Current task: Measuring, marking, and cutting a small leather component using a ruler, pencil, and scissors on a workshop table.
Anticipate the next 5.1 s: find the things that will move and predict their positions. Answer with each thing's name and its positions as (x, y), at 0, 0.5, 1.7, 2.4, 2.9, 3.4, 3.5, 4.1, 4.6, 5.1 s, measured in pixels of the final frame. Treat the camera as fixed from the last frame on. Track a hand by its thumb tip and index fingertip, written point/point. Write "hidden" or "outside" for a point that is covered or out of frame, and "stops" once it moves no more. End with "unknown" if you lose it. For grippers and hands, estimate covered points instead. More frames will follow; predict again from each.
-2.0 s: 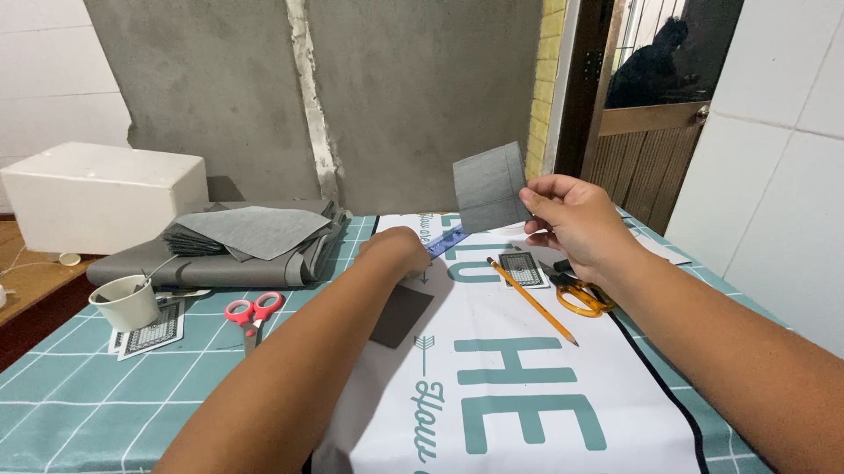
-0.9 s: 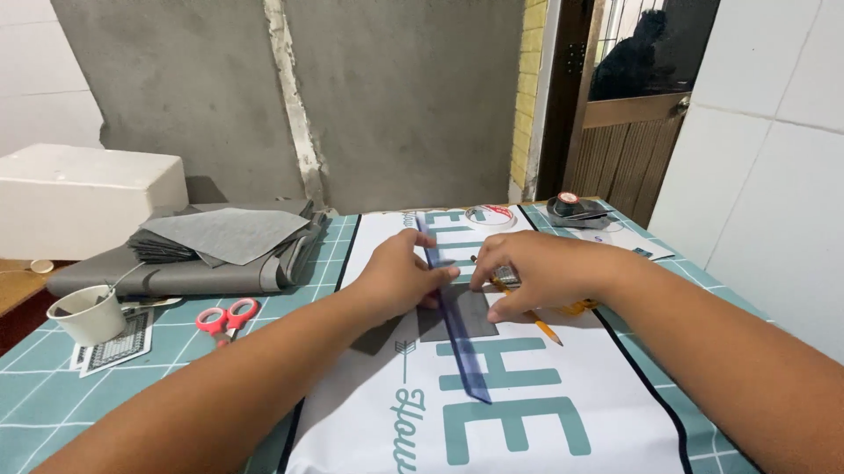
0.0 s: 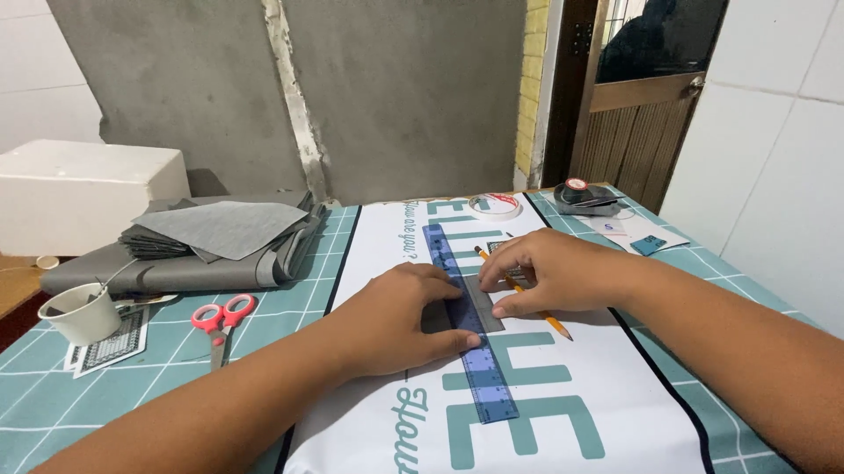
orange pencil: (522, 292) (522, 292) (522, 292) (533, 294) (512, 226) (509, 216) (510, 216) (506, 218) stops
right hand: (495, 310)/(478, 287) (496, 310)/(483, 289) (499, 303)/(485, 287) (520, 254)/(538, 274) (510, 236)/(515, 251) (496, 244)/(485, 242) (496, 243)/(483, 241) (493, 248)/(481, 243) stops

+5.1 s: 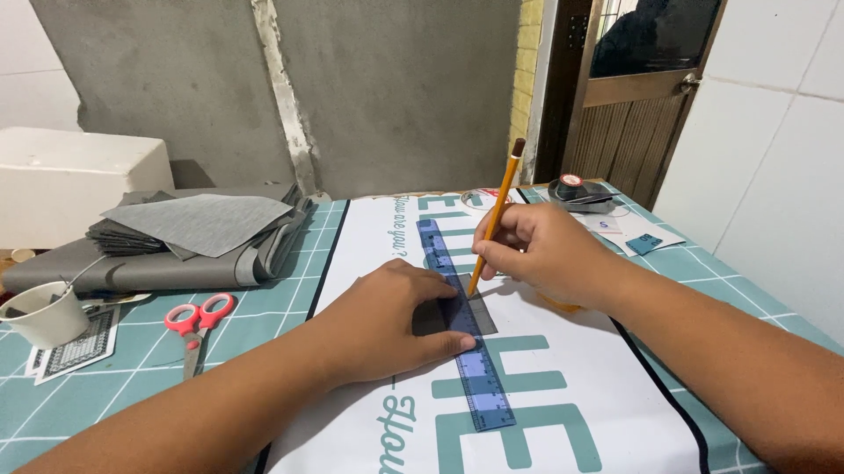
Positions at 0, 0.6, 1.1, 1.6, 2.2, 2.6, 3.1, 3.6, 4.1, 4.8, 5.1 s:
small gray leather piece with marked lines: (454, 305) (454, 305) (454, 305) (454, 305) (454, 305) (454, 305) (445, 308) (395, 199) (445, 223) (341, 144) (351, 153)
blue transparent ruler: (462, 316) (462, 316) (462, 316) (462, 316) (384, 309) (364, 305) (355, 322) stops
orange pencil: (496, 217) (495, 219) (491, 216) (520, 249) (531, 271) (491, 305) stops
orange-handled scissors: (561, 304) (561, 304) (561, 304) (561, 304) (561, 304) (561, 304) (577, 294) (561, 221) (542, 198) (448, 286) (442, 295)
left hand: (473, 337)/(455, 295) (473, 338)/(454, 297) (475, 337)/(453, 293) (470, 339)/(454, 294) (390, 325)/(389, 288) (366, 305)/(378, 252) (439, 324)/(432, 251) (402, 213)/(350, 138) (462, 228)/(449, 206) (387, 178)/(382, 186) (401, 187)/(392, 192)
right hand: (481, 249)/(470, 244) (480, 254)/(468, 247) (475, 240)/(463, 246) (496, 279)/(483, 300) (513, 272)/(545, 291) (549, 270)/(582, 280) (559, 287)/(565, 268) (549, 231)/(539, 206) (481, 241)/(492, 202) (447, 298)/(450, 285) (453, 299)/(449, 290)

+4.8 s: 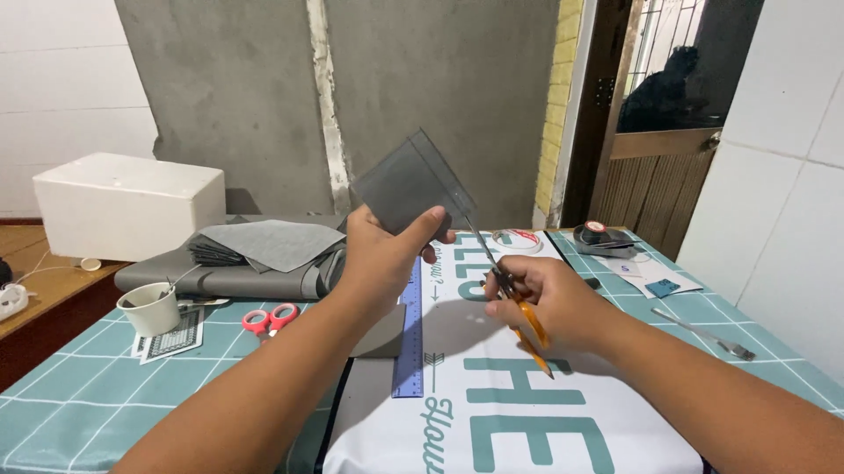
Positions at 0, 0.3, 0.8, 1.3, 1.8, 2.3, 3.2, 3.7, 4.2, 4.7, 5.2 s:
small gray leather piece with marked lines: (413, 188) (420, 195) (423, 197) (426, 197) (426, 198) (430, 200) (430, 202) stops
left hand: (441, 215)/(436, 220) (453, 222)/(445, 226) (456, 222)/(448, 228) (458, 223)/(448, 232) (458, 224)/(449, 232) (461, 225)/(450, 233) (465, 226)/(455, 227) (467, 226)/(456, 225) (467, 233)/(457, 240) (467, 231)/(455, 237) (455, 222)/(453, 228)

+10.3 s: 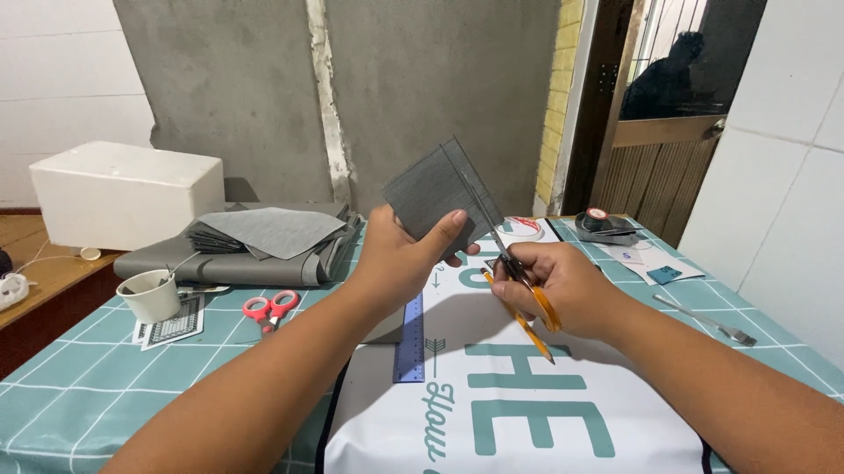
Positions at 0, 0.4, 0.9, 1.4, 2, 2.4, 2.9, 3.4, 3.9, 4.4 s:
left hand: (459, 218)/(455, 218) (458, 218)/(454, 221) (459, 223)/(452, 226) (462, 222)/(453, 225) (461, 228)/(456, 235) (472, 222)/(464, 226) (464, 228)/(454, 236) (476, 230)/(466, 234) (449, 213)/(445, 217) (448, 230)/(427, 228)

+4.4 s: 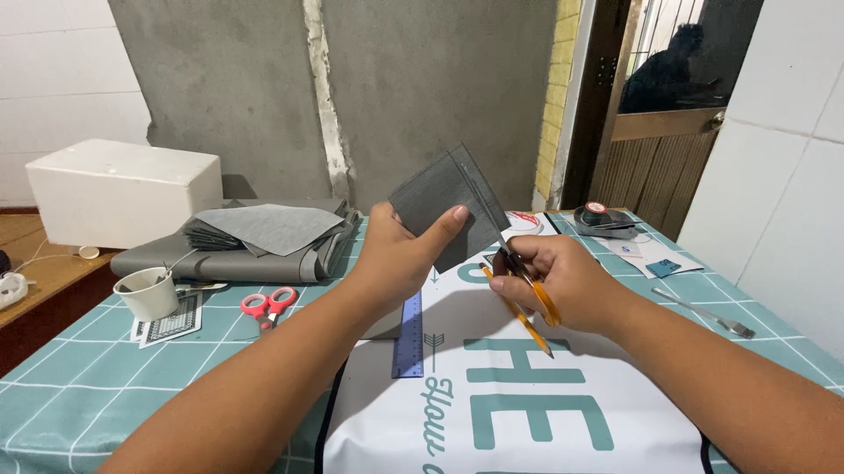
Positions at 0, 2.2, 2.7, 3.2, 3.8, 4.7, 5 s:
small gray leather piece with marked lines: (448, 207) hidden hidden (455, 215) stops

